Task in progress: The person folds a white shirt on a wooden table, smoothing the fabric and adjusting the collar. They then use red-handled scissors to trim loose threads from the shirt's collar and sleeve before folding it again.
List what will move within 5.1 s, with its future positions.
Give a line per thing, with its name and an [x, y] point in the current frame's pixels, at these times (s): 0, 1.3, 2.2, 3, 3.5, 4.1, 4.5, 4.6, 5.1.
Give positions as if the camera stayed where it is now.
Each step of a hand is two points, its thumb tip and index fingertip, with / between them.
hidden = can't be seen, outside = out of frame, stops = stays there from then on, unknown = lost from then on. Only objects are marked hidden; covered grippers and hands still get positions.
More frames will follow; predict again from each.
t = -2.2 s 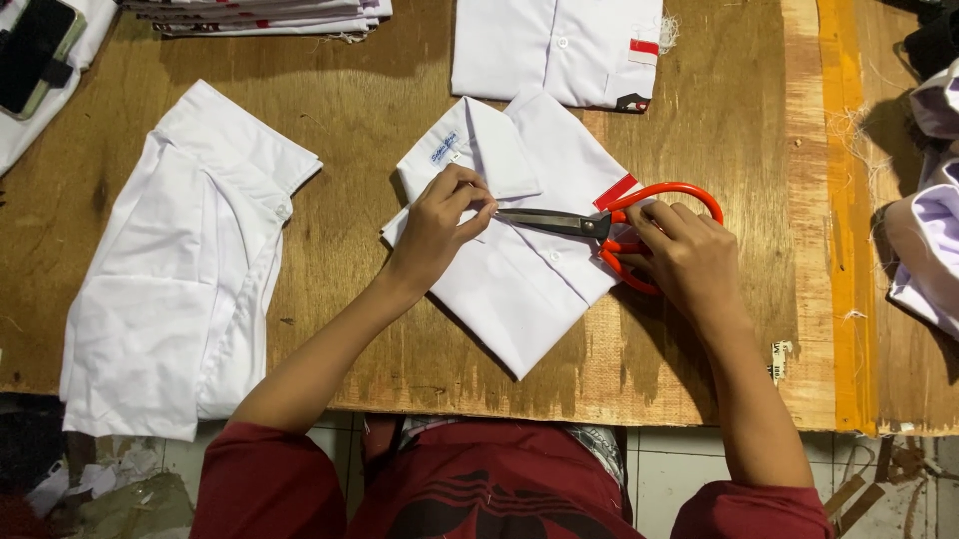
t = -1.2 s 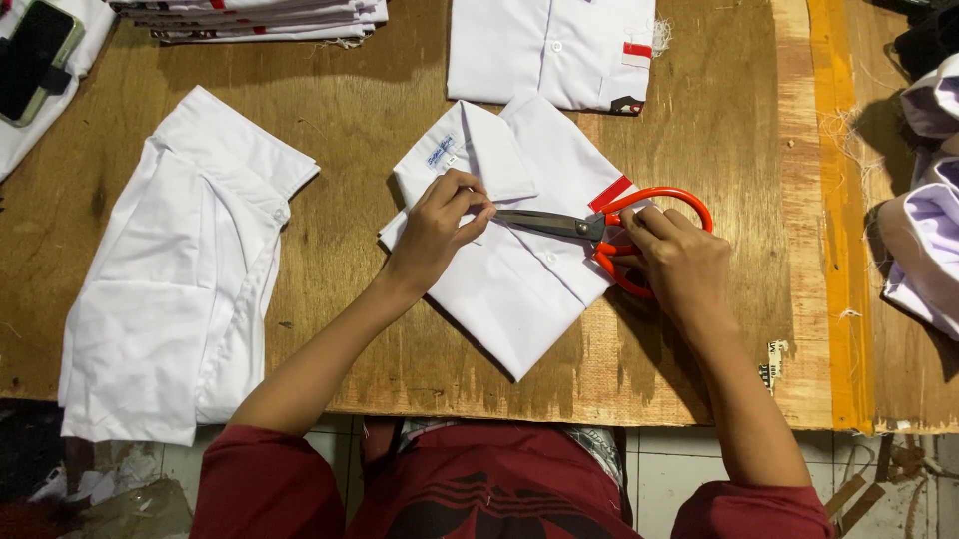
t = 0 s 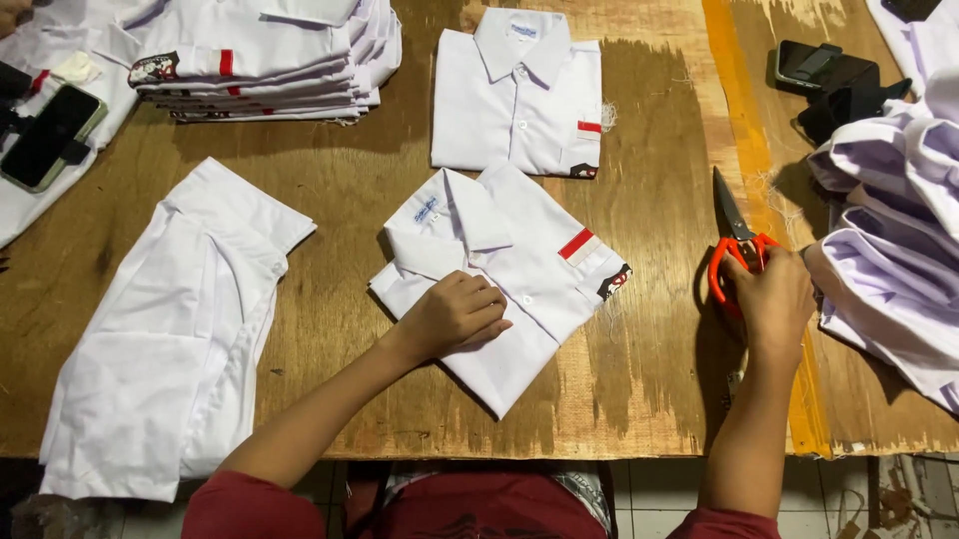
folded white shirt with red patch: [501, 284] [504, 327] [515, 361] [528, 282] [526, 80] [519, 91] stops
left hand: [511, 321]/[493, 316] [454, 253]/[420, 237] [432, 315]/[398, 319] [463, 269]/[424, 218] [440, 62]/[428, 32] [451, 112]/[440, 79] [418, 247]/[413, 230] [423, 297]/[426, 278] [484, 350]/[489, 340]
right hand: [724, 258]/[752, 267] [583, 298]/[603, 331] [588, 329]/[600, 328] [604, 257]/[602, 253] [611, 76]/[627, 49] [595, 109]/[611, 85] [555, 281]/[550, 276] [538, 310]/[534, 308] [506, 372]/[492, 353]

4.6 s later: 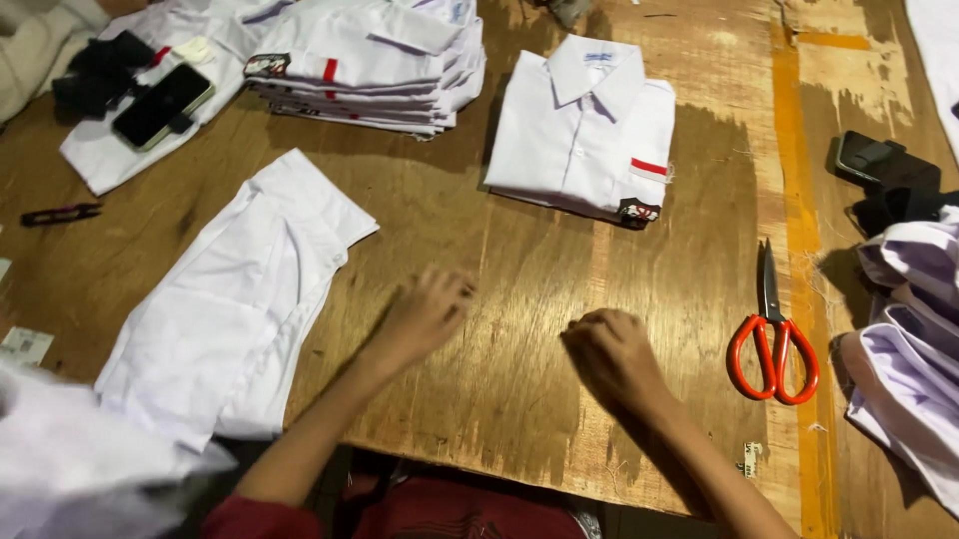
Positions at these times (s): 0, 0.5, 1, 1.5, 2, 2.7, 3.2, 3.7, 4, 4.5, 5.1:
unfolded white collared shirt: [82, 457] [82, 457] [82, 457] [82, 457] [171, 315] [167, 301] [409, 301] [652, 372] [594, 380] [561, 378] [546, 375]
left hand: [464, 311]/[469, 293] [513, 372]/[519, 364] [510, 374]/[517, 363] [452, 372]/[463, 370] [248, 348]/[225, 331] [270, 347]/[260, 346] [505, 420]/[516, 369] [586, 349]/[592, 343] [553, 290]/[552, 273] [546, 273]/[551, 261] [512, 256]/[514, 247]
right hand: [569, 344]/[566, 341] [528, 397]/[519, 377] [528, 395]/[518, 376] [479, 381]/[479, 374] [337, 252]/[342, 207] [327, 211]/[321, 183] [589, 163]/[594, 141] [818, 223]/[823, 208] [651, 300]/[658, 275] [610, 312]/[614, 280] [519, 308]/[517, 277]

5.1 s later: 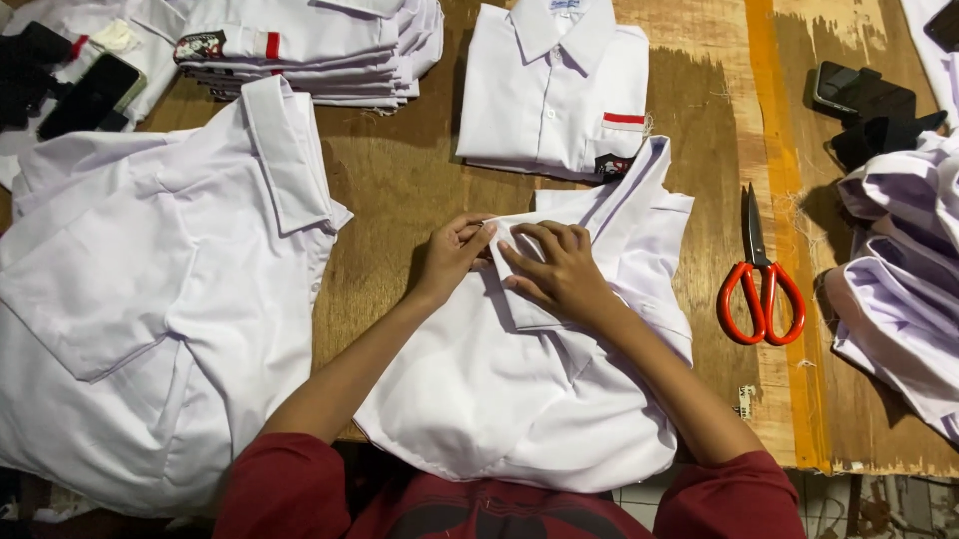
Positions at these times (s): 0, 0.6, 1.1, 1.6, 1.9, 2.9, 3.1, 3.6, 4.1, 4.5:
unfolded white collared shirt: [539, 344] [536, 346] [534, 347] [525, 331] [529, 319] [592, 320] [578, 331] [567, 328] [566, 333] [521, 309]
left hand: [493, 226]/[494, 217] [495, 227]/[496, 219] [493, 227]/[494, 219] [450, 209]/[453, 203] [404, 183]/[404, 176] [434, 167]/[445, 177] [403, 184]/[404, 198] [410, 185]/[399, 160] [658, 180]/[633, 194] [561, 95]/[536, 140]
right hand: [505, 279]/[500, 248] [513, 266]/[510, 257] [536, 214]/[537, 209] [600, 204]/[609, 166] [661, 254]/[702, 222] [845, 245]/[855, 235] [813, 242]/[824, 231] [831, 243]/[800, 236] [668, 290]/[707, 218] [597, 387]/[584, 338]

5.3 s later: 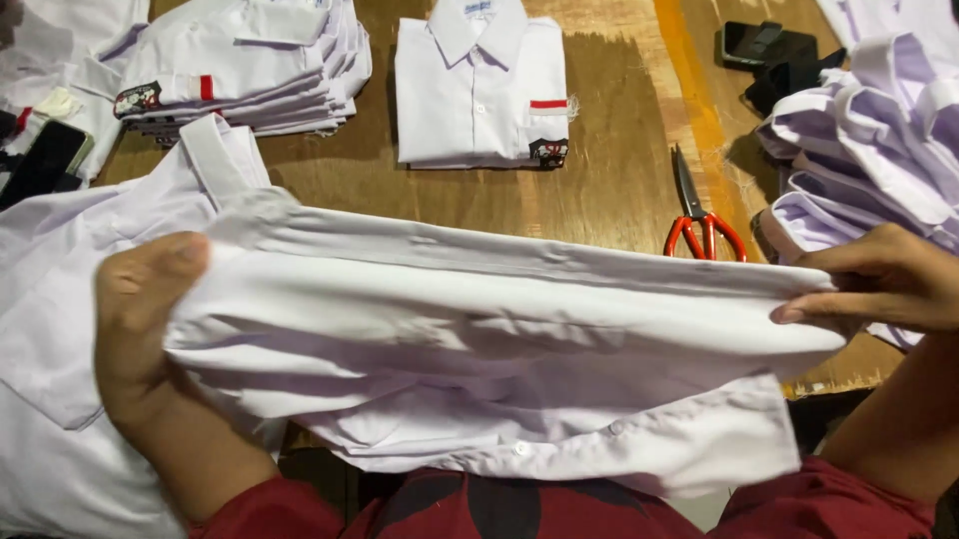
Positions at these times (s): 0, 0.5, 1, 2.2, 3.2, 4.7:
unfolded white collared shirt: [502, 344] [498, 312] [502, 319] [497, 326] [506, 322] [510, 312]
left hand: [206, 241]/[191, 291] [273, 194]/[254, 232] [319, 203]/[311, 216] [567, 180]/[572, 172] [428, 324]/[438, 305] [468, 308]/[468, 282]
right hand: [794, 324]/[810, 322] [775, 219]/[766, 222] [782, 202]/[737, 215] [664, 221]/[644, 240] [572, 322]/[567, 292] [633, 272]/[634, 285]

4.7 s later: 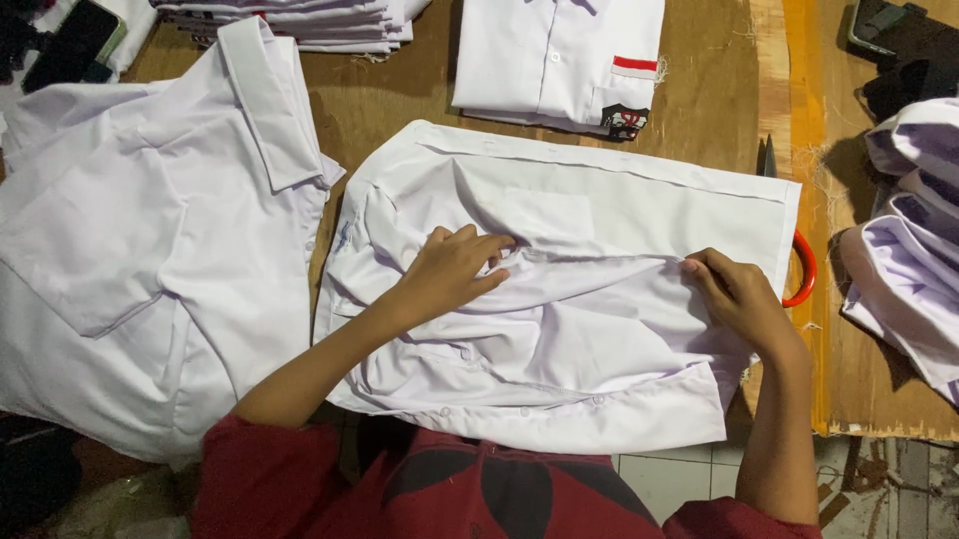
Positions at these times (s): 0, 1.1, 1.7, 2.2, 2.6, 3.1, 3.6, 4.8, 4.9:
unfolded white collared shirt: [547, 287] [540, 266] [541, 263] [534, 256] [529, 255] [528, 256] [525, 244] stops
left hand: [504, 275]/[508, 248] [494, 305]/[493, 299] [464, 312]/[473, 308] [464, 257]/[470, 260] [561, 312]/[554, 301] [556, 291]/[540, 293] [548, 280]/[539, 283] [556, 283]/[562, 273] [542, 322]/[540, 308]
right hand: [691, 268]/[688, 282] [632, 339]/[597, 320] [603, 346]/[595, 333] [657, 336]/[655, 323] [612, 325]/[611, 318] [660, 301]/[651, 298] [683, 418]/[672, 410] [731, 285]/[748, 276] [757, 269]/[773, 273]

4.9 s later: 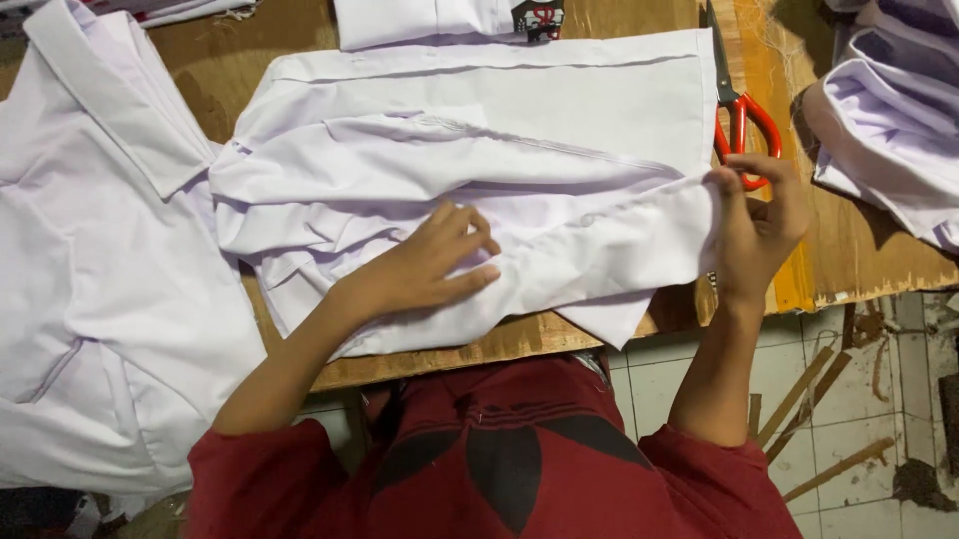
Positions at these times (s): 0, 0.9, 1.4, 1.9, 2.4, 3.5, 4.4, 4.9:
unfolded white collared shirt: [465, 192] [475, 188] [483, 179] [493, 180] [477, 183] [453, 205] [502, 210] [490, 211]
left hand: [494, 275]/[495, 259] [367, 294]/[374, 281] [374, 208]/[375, 195] [384, 157]/[387, 149] [402, 302]/[424, 277] [223, 289]/[222, 248] [338, 165]/[352, 123] [221, 141]/[227, 109]
right hand: [715, 161]/[732, 161] [712, 195]/[714, 179] [546, 222]/[533, 208] [541, 312]/[553, 302] [516, 284]/[530, 266] [549, 256]/[542, 256] [484, 115]/[480, 115] [489, 138]/[476, 119]

